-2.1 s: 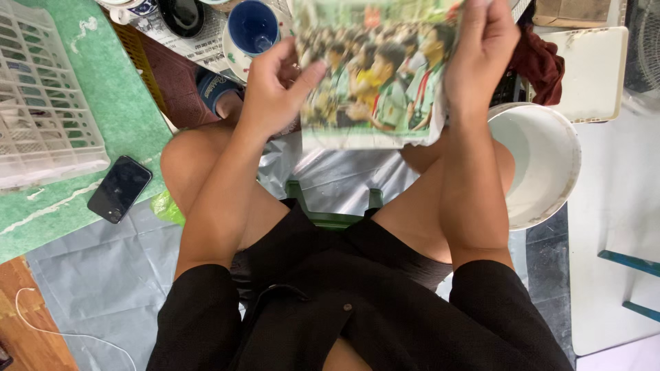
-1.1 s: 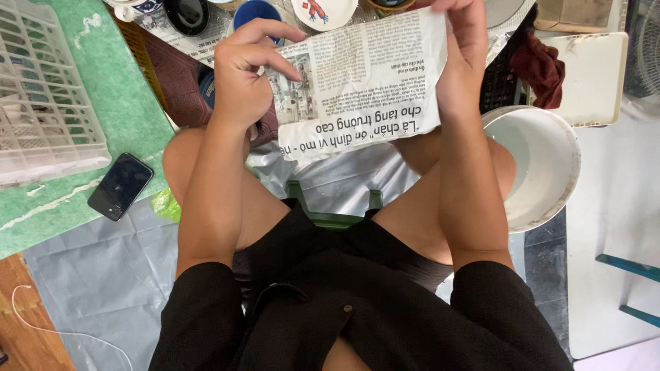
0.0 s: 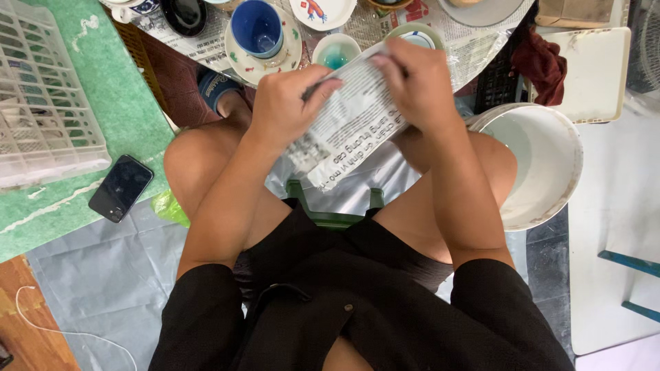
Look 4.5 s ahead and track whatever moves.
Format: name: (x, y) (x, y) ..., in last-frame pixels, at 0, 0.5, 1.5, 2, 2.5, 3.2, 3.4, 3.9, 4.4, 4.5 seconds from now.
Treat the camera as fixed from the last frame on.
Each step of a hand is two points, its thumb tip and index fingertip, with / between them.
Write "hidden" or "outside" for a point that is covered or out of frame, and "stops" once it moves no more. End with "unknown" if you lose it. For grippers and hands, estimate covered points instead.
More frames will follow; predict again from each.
newspaper sheet with crowd photo: (349, 118) (366, 100) (346, 81) (346, 71) (349, 88) (353, 73) (346, 67) (343, 74) (338, 72) (336, 66)
left hand: (342, 84)/(334, 78) (333, 86)/(322, 86) (290, 63)/(306, 62) (288, 45)/(297, 28) (329, 69)/(314, 71) (334, 70)/(333, 52) (328, 63)/(326, 43) (298, 70)/(323, 68) (329, 66)/(322, 57) (329, 64)/(323, 56)
right hand: (372, 56)/(382, 55) (415, 37)/(416, 36) (382, 49)/(387, 60) (373, 48)/(376, 37) (378, 40)/(378, 33) (366, 69)/(394, 6) (360, 66)/(356, 46) (400, 36)/(385, 26) (349, 63)/(351, 42) (349, 60)/(354, 41)

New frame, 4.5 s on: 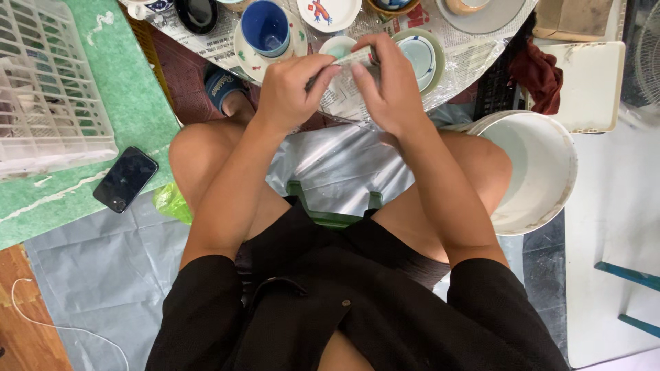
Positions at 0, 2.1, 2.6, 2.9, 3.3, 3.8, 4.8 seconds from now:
newspaper sheet with crowd photo: (345, 70) (1, 107) outside stops
left hand: (337, 70)/(332, 62) (5, 96)/(3, 79) (263, 82)/(273, 63) (320, 19)/outside (371, 98)/(369, 65) (359, 93)/(357, 56) (216, 20)/outside
right hand: (356, 67)/(361, 49) (236, 197)/(222, 183) (277, 130)/(265, 116) (327, 50)/(314, 21) outside unknown

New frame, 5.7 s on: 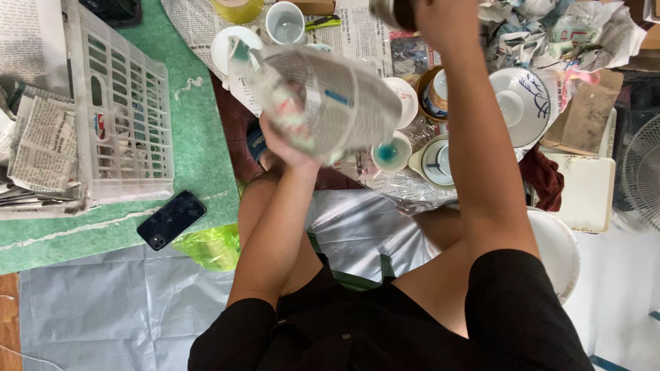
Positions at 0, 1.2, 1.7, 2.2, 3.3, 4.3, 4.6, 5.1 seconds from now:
newspaper sheet with colored stripes and red lettering: (320, 101) (415, 157) (440, 178) (427, 167) (431, 176) (428, 196) (443, 189) (435, 158)
dark brown ceramic cup: (394, 11) (415, 65) hidden hidden hidden hidden hidden hidden
left hand: (267, 101)/(285, 75) (396, 159)/(404, 114) (410, 150)/(407, 123) (387, 125)/(385, 122) (376, 145)/(394, 146) (426, 172)/(415, 169) (420, 173)/(400, 169) (421, 157)/(417, 148)
right hand: outside (457, 162)/(468, 142) (509, 149)/(502, 144) (483, 150)/(480, 147) (474, 160)/(477, 142) (469, 156)/(474, 167) (494, 157)/(494, 153) (447, 169)/(451, 151)

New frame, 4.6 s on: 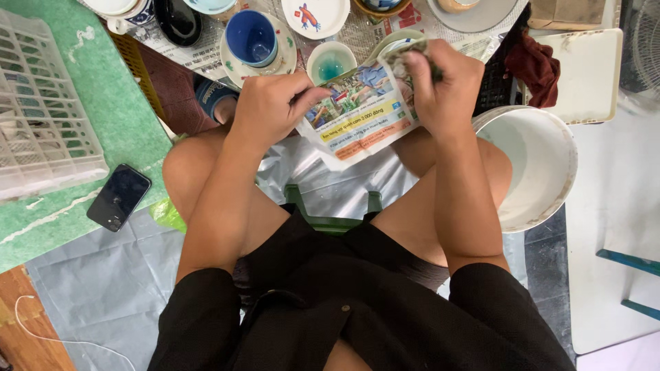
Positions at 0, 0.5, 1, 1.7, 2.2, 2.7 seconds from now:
newspaper sheet with colored stripes and red lettering: (361, 108) (346, 73) (346, 94) (337, 112) (330, 88) (342, 101)
left hand: (329, 94)/(309, 94) (324, 73)/(321, 64) (315, 90)/(314, 82) (334, 92)/(324, 84) (305, 65)/(297, 64) (322, 88)/(322, 70)
right hand: (413, 54)/(411, 49) (364, 83)/(366, 59) (379, 63)/(380, 57) (348, 82)/(348, 77) (368, 74)/(368, 63) (362, 94)/(348, 73)

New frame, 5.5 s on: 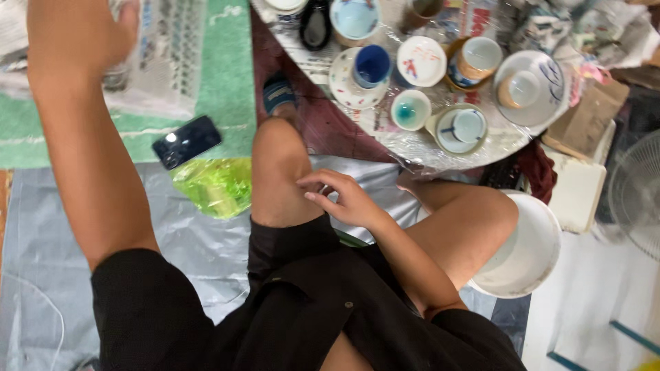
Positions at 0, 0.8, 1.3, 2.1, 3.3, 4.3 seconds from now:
newspaper sheet with teal and yellow panels: hidden outside outside (415, 97) (423, 106) (405, 106)
right hand: (309, 196)/(301, 182) outside outside (431, 149)/(450, 118) (437, 140)/(447, 127) (536, 100)/(553, 97)

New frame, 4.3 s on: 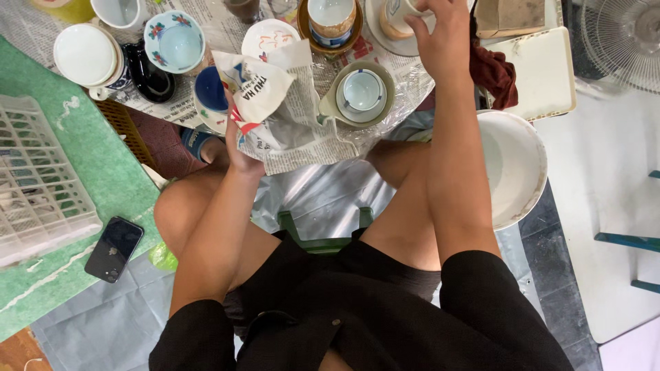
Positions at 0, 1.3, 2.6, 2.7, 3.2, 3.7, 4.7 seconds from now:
newspaper sheet with teal and yellow panels: (280, 108) (270, 137) (293, 125) (294, 131) (286, 121) (312, 140) (302, 164)
cream ceramic cup: (402, 15) (390, 24) stops
left hand: (226, 99)/(257, 85) (185, 112)/(233, 74) (225, 85)/(230, 91) (234, 89)/(237, 96) (218, 84)/(225, 86) (251, 121)/(256, 111) (297, 148)/(289, 139)
right hand: (411, 20)/(423, 8) (332, 116)/(318, 95) (325, 87)/(323, 82) (323, 90)/(321, 85) (327, 120)/(327, 111) (338, 94)/(339, 72) (303, 134)/(297, 114)

